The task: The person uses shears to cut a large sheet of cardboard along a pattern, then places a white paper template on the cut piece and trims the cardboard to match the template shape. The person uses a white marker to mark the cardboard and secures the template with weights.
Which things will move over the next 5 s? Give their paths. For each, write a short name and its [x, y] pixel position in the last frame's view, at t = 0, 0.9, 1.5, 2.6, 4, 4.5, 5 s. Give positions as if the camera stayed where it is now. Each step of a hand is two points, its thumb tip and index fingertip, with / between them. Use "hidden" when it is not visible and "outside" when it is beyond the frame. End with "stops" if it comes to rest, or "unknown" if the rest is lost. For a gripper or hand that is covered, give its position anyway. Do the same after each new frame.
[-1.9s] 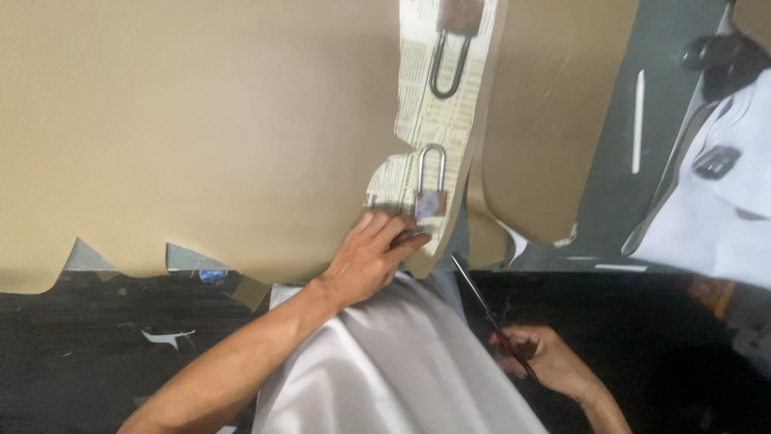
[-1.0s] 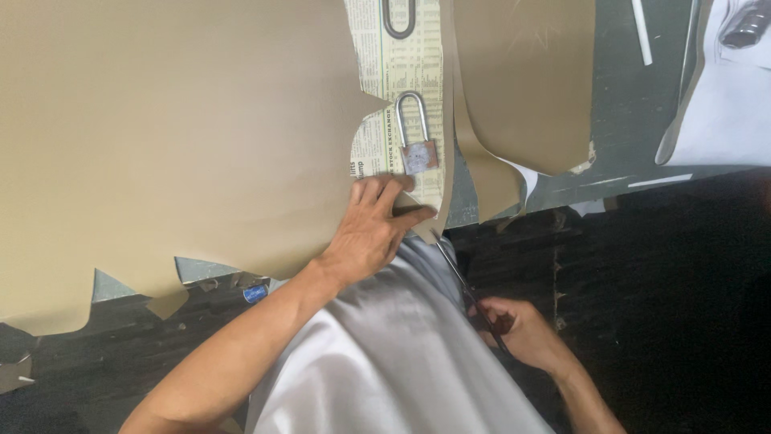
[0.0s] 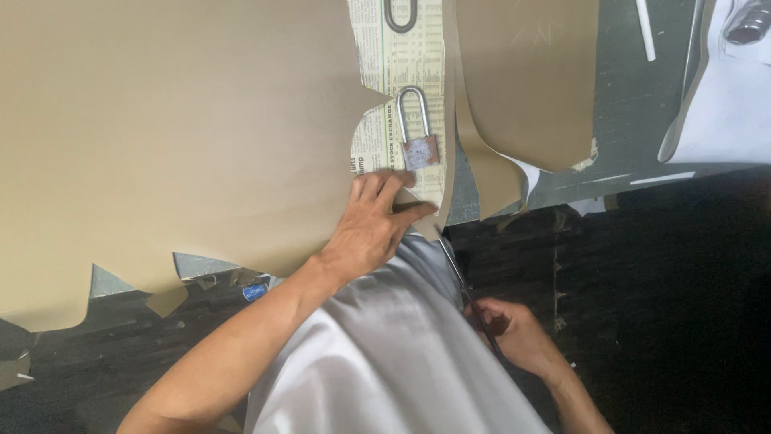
black shears with red handle: [469, 294] [469, 289] [470, 282] [476, 269] [475, 244] [471, 232] [465, 218]
large tan sheet with white backing: [181, 142] [181, 142] [181, 142] [158, 126] [166, 143] [161, 148] [154, 158]
left hand: [408, 223]/[434, 207] [407, 221]/[433, 204] [414, 226]/[408, 210] [412, 226]/[403, 223] [402, 232]/[410, 222] [405, 235]/[413, 224] [405, 241]/[410, 233]
right hand: [469, 336]/[464, 313] [473, 326]/[471, 313] [467, 326]/[469, 306] [479, 315]/[484, 297] [479, 293]/[486, 273] [483, 284]/[489, 262] [485, 270]/[489, 248]

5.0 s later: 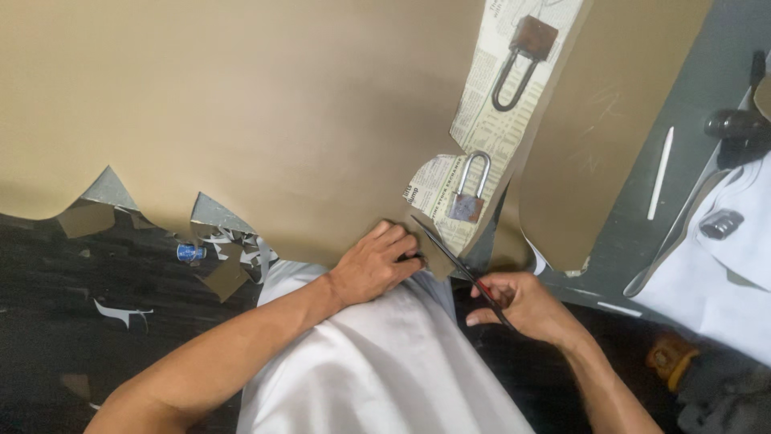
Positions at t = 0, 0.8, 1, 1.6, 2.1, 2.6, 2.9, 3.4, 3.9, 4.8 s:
black shears with red handle: [465, 270] [468, 260] [470, 254] [447, 246] [472, 271] [452, 275] [437, 268] [438, 262] [440, 257] [446, 233]
large tan sheet with white backing: [235, 121] [229, 119] [230, 114] [256, 75] [261, 64] [280, 69] [290, 68] [305, 63] [308, 53] [305, 34]
left hand: [410, 274]/[418, 268] [411, 278]/[418, 273] [412, 277]/[422, 273] [413, 270]/[414, 259] [399, 232]/[423, 198] [406, 223]/[419, 212] [412, 228]/[420, 214] [431, 246]/[427, 233] [419, 230]/[430, 223] [420, 236]/[422, 230]
right hand: [470, 323]/[477, 305] [477, 309]/[485, 291] [480, 301]/[484, 283] [462, 295]/[473, 273] [473, 320]/[478, 307] [441, 319]/[441, 307] [409, 306]/[416, 297] [409, 294]/[418, 290] [406, 292]/[415, 291] [412, 262]/[415, 258]

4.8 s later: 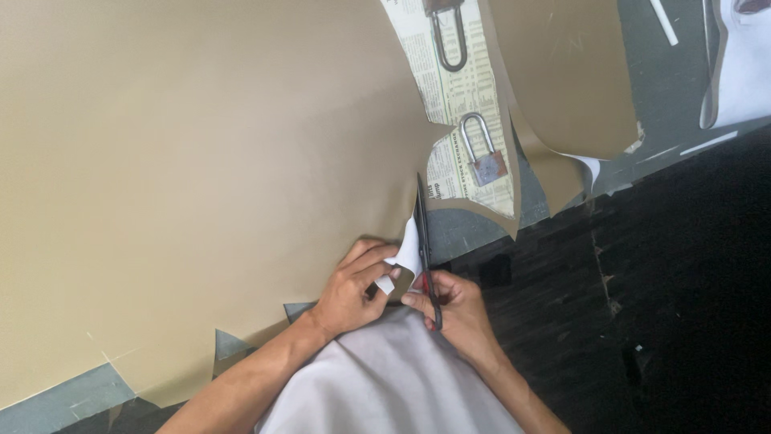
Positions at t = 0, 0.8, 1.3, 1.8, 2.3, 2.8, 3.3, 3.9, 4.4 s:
black shears with red handle: [426, 253] [425, 236] [427, 226] [426, 217] [436, 194] [431, 160] [424, 145] [419, 125] [406, 103]
large tan sheet with white backing: [205, 169] [203, 168] [200, 165] [199, 173] [197, 166] [189, 145] [185, 142] [187, 145] [186, 151]
left hand: [395, 275]/[394, 269] [398, 290]/[400, 284] [394, 294]/[399, 287] [391, 300]/[395, 291] [390, 296]/[391, 290] [386, 281]/[390, 274] [381, 281]/[386, 274] [380, 283]/[385, 276] [381, 291]/[388, 281]
right hand: [404, 298]/[409, 290] [399, 280]/[405, 275] [405, 272]/[410, 268] [407, 267]/[414, 262] [421, 246]/[431, 236] [418, 212]/[429, 204] [411, 194]/[421, 184] [409, 177]/[420, 167] [398, 160]/[410, 151]

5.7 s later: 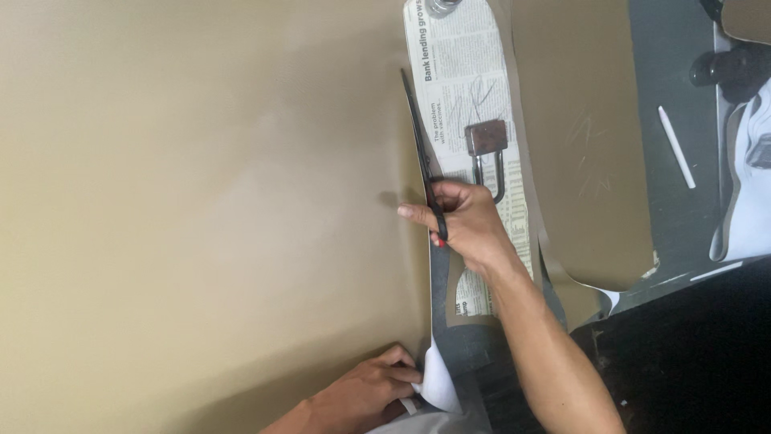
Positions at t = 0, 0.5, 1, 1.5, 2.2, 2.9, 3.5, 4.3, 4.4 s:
black shears with red handle: [424, 163] [413, 121] [413, 78] [496, 151] [508, 245] [492, 251] [517, 187] [524, 143] [566, 162]
large tan sheet with white backing: [211, 211] [203, 214] [198, 212] [144, 202] [100, 158] stops
newspaper pattern template: [476, 151] [476, 151] [476, 151] [476, 151] [414, 146] [414, 152] [383, 233] [390, 247] [399, 240]
tan pattern-shaped piece: hidden [464, 152] [464, 152] [464, 152] [417, 156] [415, 160] [382, 242] [393, 253] [401, 247]
silver padlock: [545, 297] [545, 297] [545, 297] [545, 297] [443, 258] [446, 257] [482, 254] [477, 219] [483, 214]
rusty brown padlock: [487, 153] [487, 153] [487, 153] [487, 153] [423, 125] [419, 127] [358, 221] [354, 247] [360, 245]
metal socket weight: [442, 4] [442, 4] [442, 4] [442, 4] outside outside [228, 229] [244, 306] [254, 302]
left hand: [399, 414]/[415, 401] [406, 407]/[417, 393] [410, 402]/[419, 390] [253, 306]/[259, 302] outside outside [239, 218]/[231, 213] [248, 288]/[233, 289] [263, 299]/[244, 297]
right hand: [401, 209]/[409, 203] [388, 164]/[401, 162] [386, 122]/[399, 129] [474, 205]/[486, 179] [471, 271]/[493, 255] [464, 279]/[485, 264] [528, 224]/[535, 189] [546, 183]/[550, 135] [551, 222]/[564, 181]

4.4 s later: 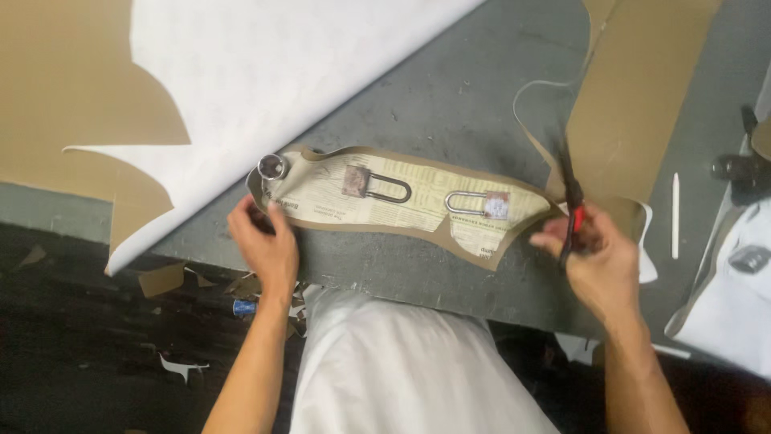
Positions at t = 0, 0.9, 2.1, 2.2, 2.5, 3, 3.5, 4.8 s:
black shears with red handle: [572, 197] [444, 288] [445, 286] [455, 308] [475, 311] [472, 300] [470, 290] [467, 284]
newspaper pattern template: [404, 197] [432, 188] stops
tan pattern-shaped piece: [404, 201] [431, 192] stops
silver padlock: [483, 205] [513, 190] stops
rusty brown padlock: [371, 186] [390, 178] stops
metal socket weight: [273, 168] [298, 168] stops
left hand: [273, 207]/[259, 201] [461, 213]/[481, 204] [459, 213]/[483, 196] [460, 213]/[482, 195] stops
right hand: [542, 246]/[566, 215] [404, 315]/[416, 310] [413, 317]/[420, 315] [428, 343]/[436, 332] [456, 351]/[464, 337] [449, 337]/[458, 326] [445, 326]/[455, 319] [442, 322]/[449, 315]

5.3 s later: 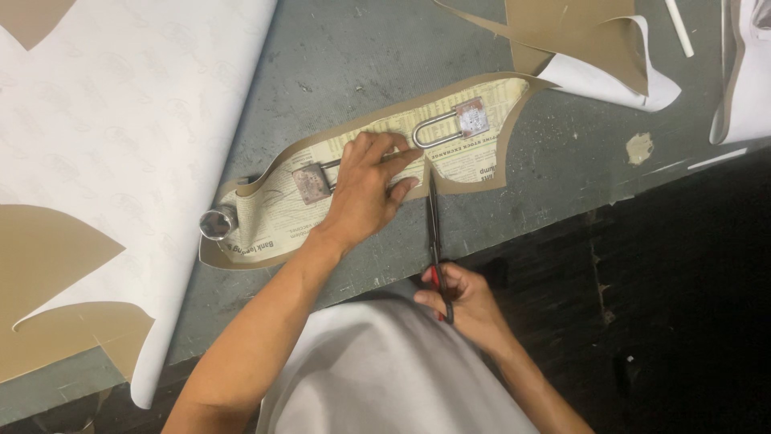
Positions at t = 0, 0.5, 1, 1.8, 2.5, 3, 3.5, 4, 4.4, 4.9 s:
black shears with red handle: [436, 246] [432, 241] [431, 244] [443, 235] [443, 245] [444, 249] [551, 285] [640, 196] [691, 52] outside
thin tan offcut strip: [492, 27] [492, 27] [492, 27] [492, 27] [492, 27] [492, 27] [492, 27] [454, 44] [428, 14] outside
left hand: [413, 187]/[420, 153] [409, 188]/[418, 153] [410, 187]/[416, 152] [408, 187]/[416, 154] [410, 189]/[417, 154] [411, 188]/[418, 153] [419, 163]/[425, 144] [488, 67]/[478, 20] outside outside
right hand: [415, 297]/[423, 285] [407, 289]/[420, 280] [406, 289]/[420, 283] [428, 280]/[436, 270] [424, 293]/[433, 282] [434, 299]/[438, 290] [525, 320]/[535, 307] [607, 246]/[625, 206] [691, 119]/[680, 93] outside

